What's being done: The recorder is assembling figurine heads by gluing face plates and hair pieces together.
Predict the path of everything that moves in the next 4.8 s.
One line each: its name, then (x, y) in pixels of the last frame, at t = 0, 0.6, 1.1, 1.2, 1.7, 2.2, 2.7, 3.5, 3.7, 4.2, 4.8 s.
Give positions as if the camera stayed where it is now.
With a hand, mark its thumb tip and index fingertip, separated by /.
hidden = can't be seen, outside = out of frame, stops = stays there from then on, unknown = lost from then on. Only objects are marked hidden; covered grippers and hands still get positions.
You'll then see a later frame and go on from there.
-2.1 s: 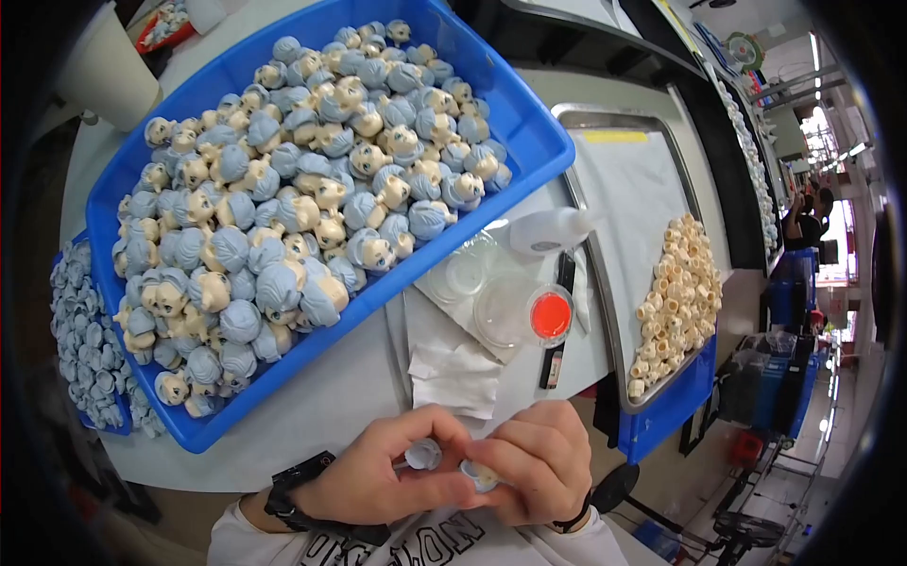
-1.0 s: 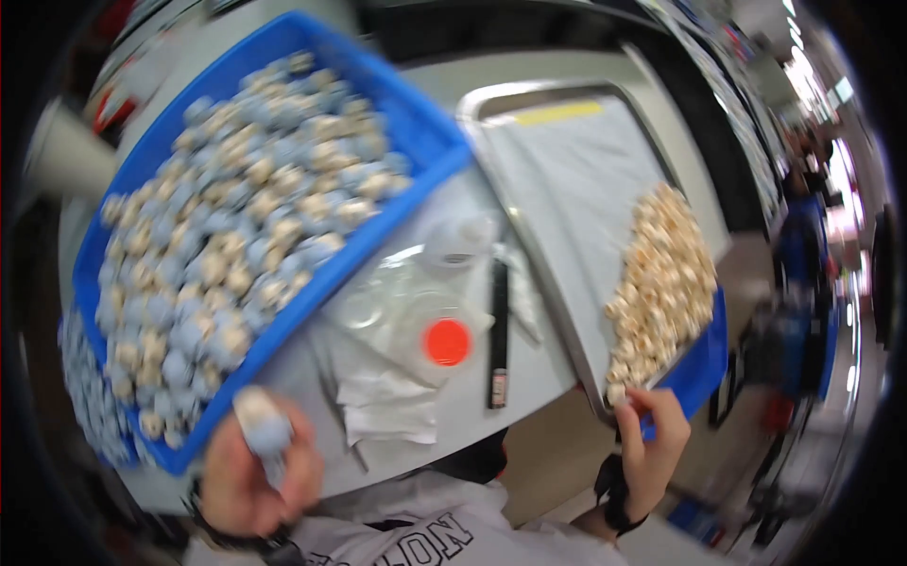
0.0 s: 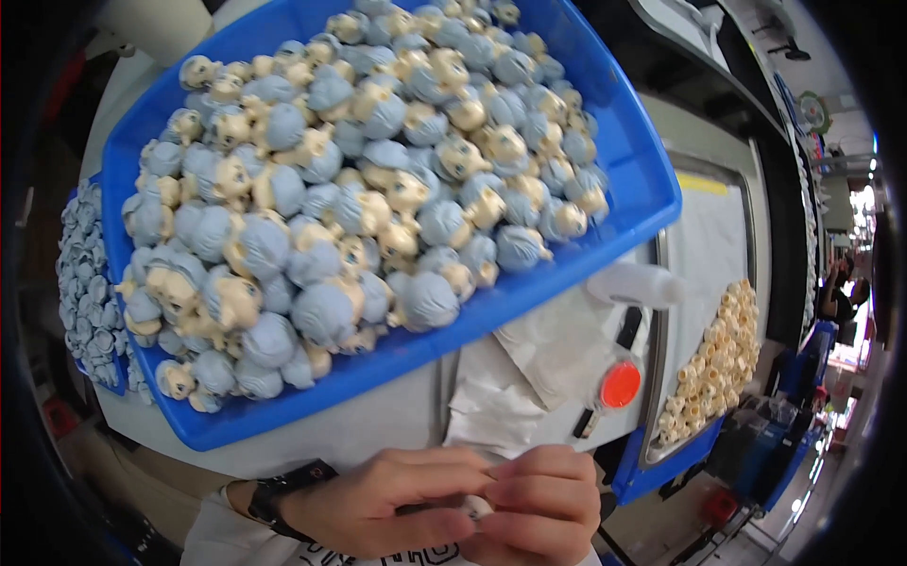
light blue hair piece: hidden hidden (478, 507) (468, 513) (460, 494) (471, 492) (468, 503) hidden hidden hidden hidden
cream face plate: (478, 508) (583, 558) (625, 393) (625, 391) (624, 406) (500, 500) (481, 497) hidden hidden hidden hidden
left hand: (462, 538)/(490, 495) (491, 538)/(513, 513) (465, 545)/(493, 489) (459, 535)/(488, 487) (456, 525)/(458, 471) (462, 523)/(466, 460) (457, 513)/(454, 435) (244, 473)/(300, 298) outside/(235, 487) (202, 453)/(133, 434) (198, 402)/(130, 385)
right hand: (468, 519)/(506, 508) outside/(615, 550) (603, 411)/(646, 376) (602, 408)/(641, 375) (601, 415)/(645, 404) (481, 509)/(516, 493) (441, 517)/(476, 464) unknown

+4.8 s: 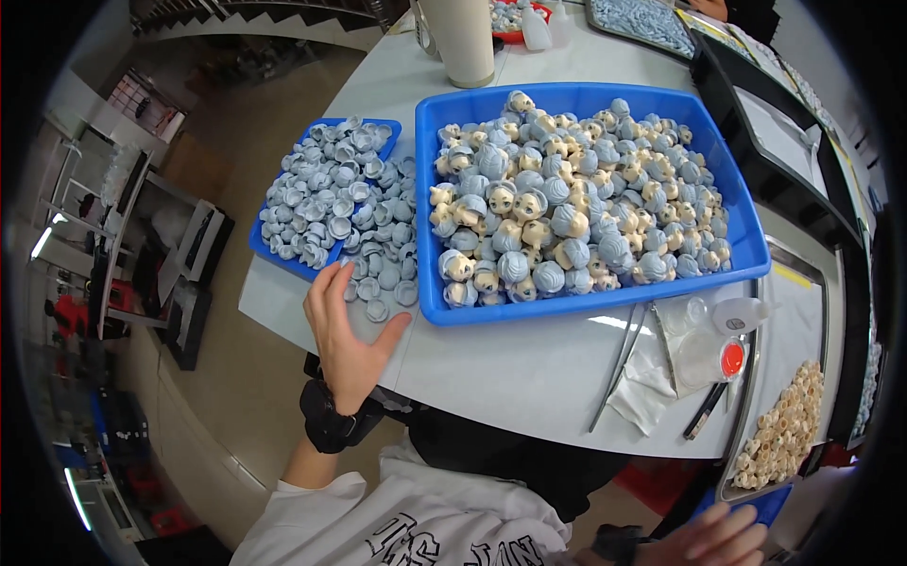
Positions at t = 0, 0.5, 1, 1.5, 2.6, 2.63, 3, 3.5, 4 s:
handful of light blue hair pieces: (380, 300) (380, 300) (380, 300) (380, 300) (372, 322) (366, 324) (521, 404) (608, 378) (634, 366)
left hand: (396, 316)/(349, 267) (398, 322)/(355, 269) (402, 324)/(361, 270) (404, 323)/(360, 271) (378, 313)/(372, 307) (376, 313)/(371, 309) (524, 409)/(520, 438) (590, 351)/(600, 373) (603, 361)/(611, 357)

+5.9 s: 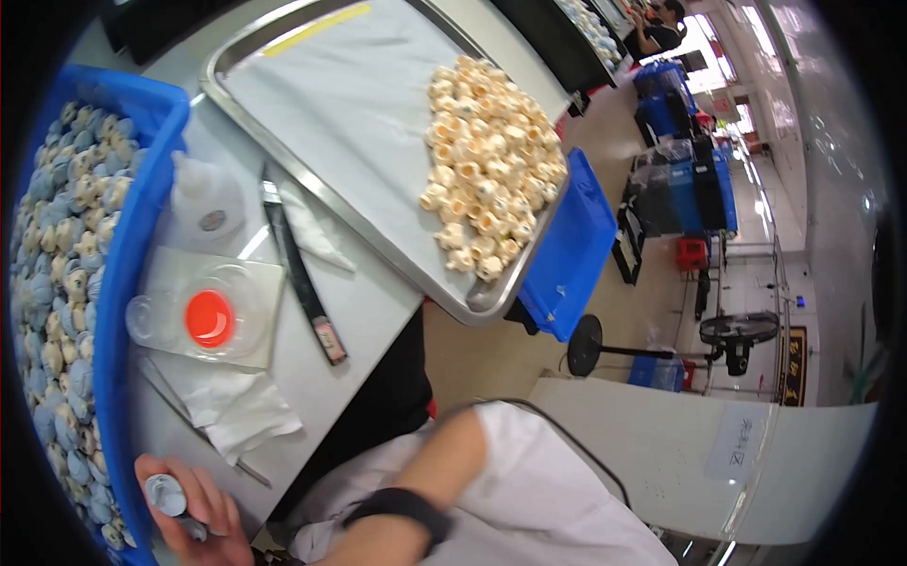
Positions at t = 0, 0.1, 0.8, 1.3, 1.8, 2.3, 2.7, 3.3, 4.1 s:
handful of light blue hair pieces: (170, 499) (172, 489) (201, 510) (218, 521) (190, 508) (181, 504) (201, 507) (209, 511) (143, 528)
cream face plate: hidden hidden (448, 267) (221, 523) (233, 331) (233, 329) (239, 499) (241, 497) (87, 469)
left hand: (155, 517)/(156, 456) (159, 515)/(157, 445) (182, 513)/(202, 469) (233, 529)/(247, 493) (195, 526)/(209, 463) (174, 518)/(187, 461) (212, 512)/(205, 471) (236, 518)/(223, 474) unknown
right hand: outside outside/(326, 559) (450, 275)/(463, 251) (237, 536)/(222, 508) (267, 362)/(206, 313) (265, 345)/(201, 308) (252, 471)/(210, 460) (249, 527)/(215, 474) (414, 371)/(401, 310)

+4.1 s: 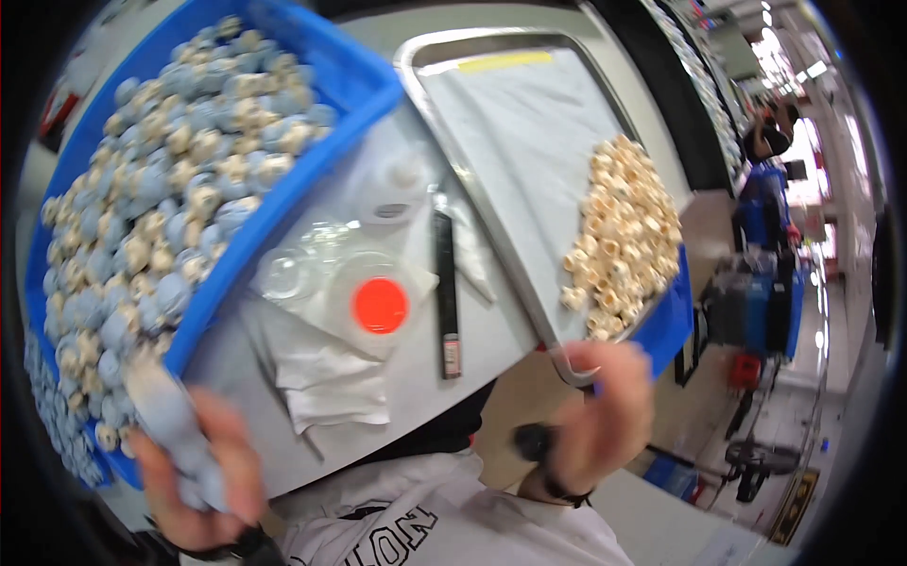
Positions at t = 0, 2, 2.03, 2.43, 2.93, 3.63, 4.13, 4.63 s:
handful of light blue hair pieces: (196, 467) (274, 466) (275, 461) (263, 463) (262, 464) (213, 469) (175, 471) (289, 457)
cream face plate: hidden (357, 469) (335, 477) (303, 480) (308, 478) (304, 475) (233, 411) (174, 335)
cream face plate: hidden hidden hidden hidden hidden hidden (602, 309) (382, 484)
left hand: (120, 435)/(222, 403) (295, 498)/(295, 438) (293, 495)/(296, 438) (305, 498)/(298, 444) (297, 487)/(305, 453) (278, 482)/(320, 450) (95, 384)/(160, 317) (271, 450)/(341, 433)
right hand: (555, 406)/(571, 354) (381, 456)/(407, 461) (370, 485)/(397, 486) (314, 490)/(301, 470) (310, 519)/(292, 469) (293, 498)/(288, 424) (597, 312)/(605, 275) (378, 496)/(363, 461)

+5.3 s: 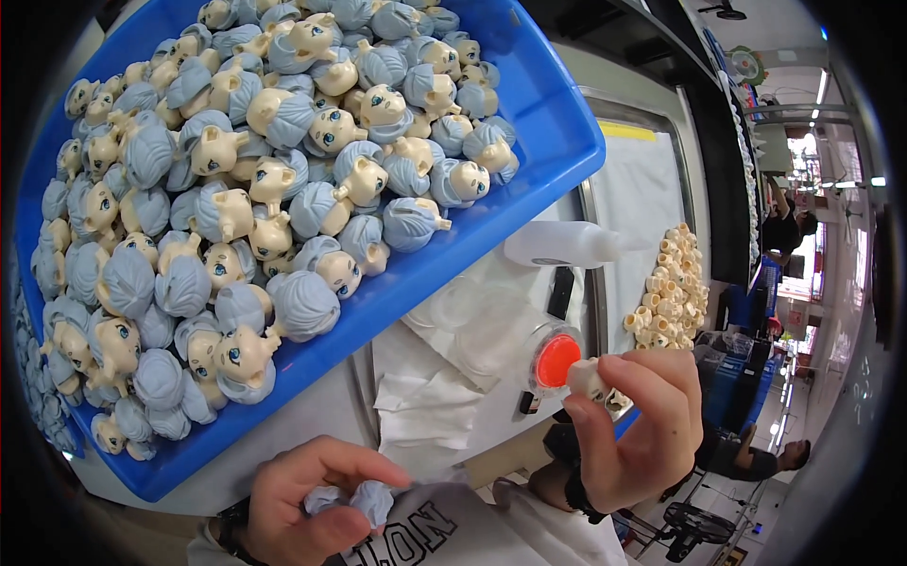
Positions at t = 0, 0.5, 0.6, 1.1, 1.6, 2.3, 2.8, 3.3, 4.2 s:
handful of light blue hair pieces: (351, 502) (355, 495) (356, 489) (337, 503) (348, 504) (246, 518) (375, 539) (368, 524) (386, 525)
cream face plate: (587, 378) (573, 382) (576, 387) (437, 506) (425, 505) hidden hidden hidden hidden
cream face plate: hidden hidden hidden hidden hidden (648, 331) (635, 340) (435, 544) (570, 372)
left hand: (349, 522)/(389, 458) (363, 521)/(387, 444) (365, 511)/(381, 439) (414, 537)/(414, 467) (399, 506)/(395, 428) (149, 392)/(306, 346) (388, 554)/(391, 526) outside/(407, 515) (408, 558)/(433, 494)
right hand: (577, 400)/(612, 365) (550, 397)/(596, 372) (535, 402)/(599, 380) (415, 525)/(452, 501) (396, 520)/(424, 472) (629, 403)/(662, 374) (641, 352)/(653, 335) outside/(456, 562) (561, 396)/(579, 360)

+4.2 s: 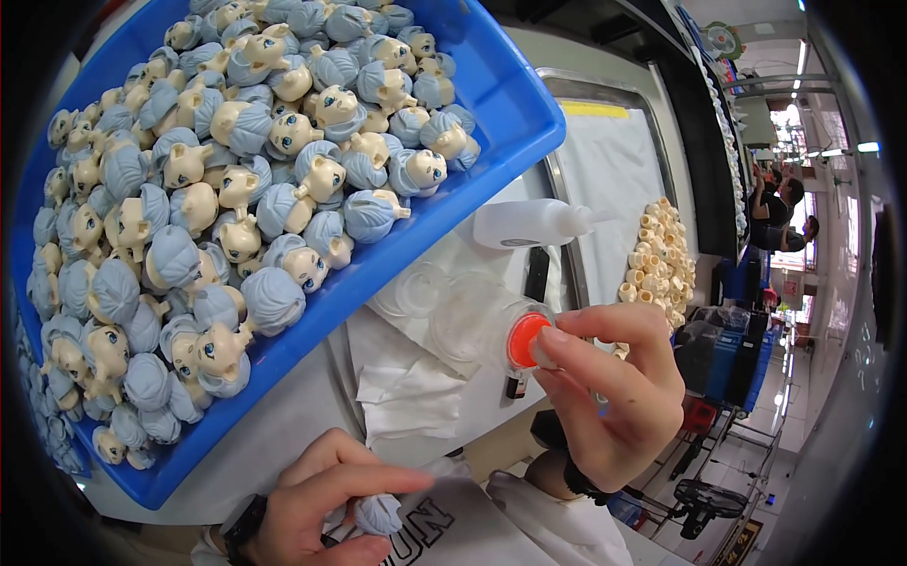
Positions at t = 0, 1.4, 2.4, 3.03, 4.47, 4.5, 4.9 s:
handful of light blue hair pieces: (374, 515) (365, 502) (329, 506) hidden (372, 546) (373, 547) (357, 538)
cream face plate: (546, 351) (411, 526) (412, 509) hidden hidden hidden hidden
pile of cream face plates: (658, 265) (658, 265) (658, 265) (658, 265) (649, 309) (644, 307) (615, 302)
left hand: (397, 547)/(419, 482) (375, 522)/(402, 499) (392, 537)/(391, 511) (91, 408)/(151, 299) (394, 564)/(402, 525) (396, 563)/(403, 522) (375, 556)/(375, 523)
right hand: (542, 377)/(551, 337) (419, 531)/(436, 534) (387, 527)/(408, 479) (627, 413)/(684, 362) (679, 249)/(681, 214) (687, 224)/(685, 195) (640, 226)/(643, 220)

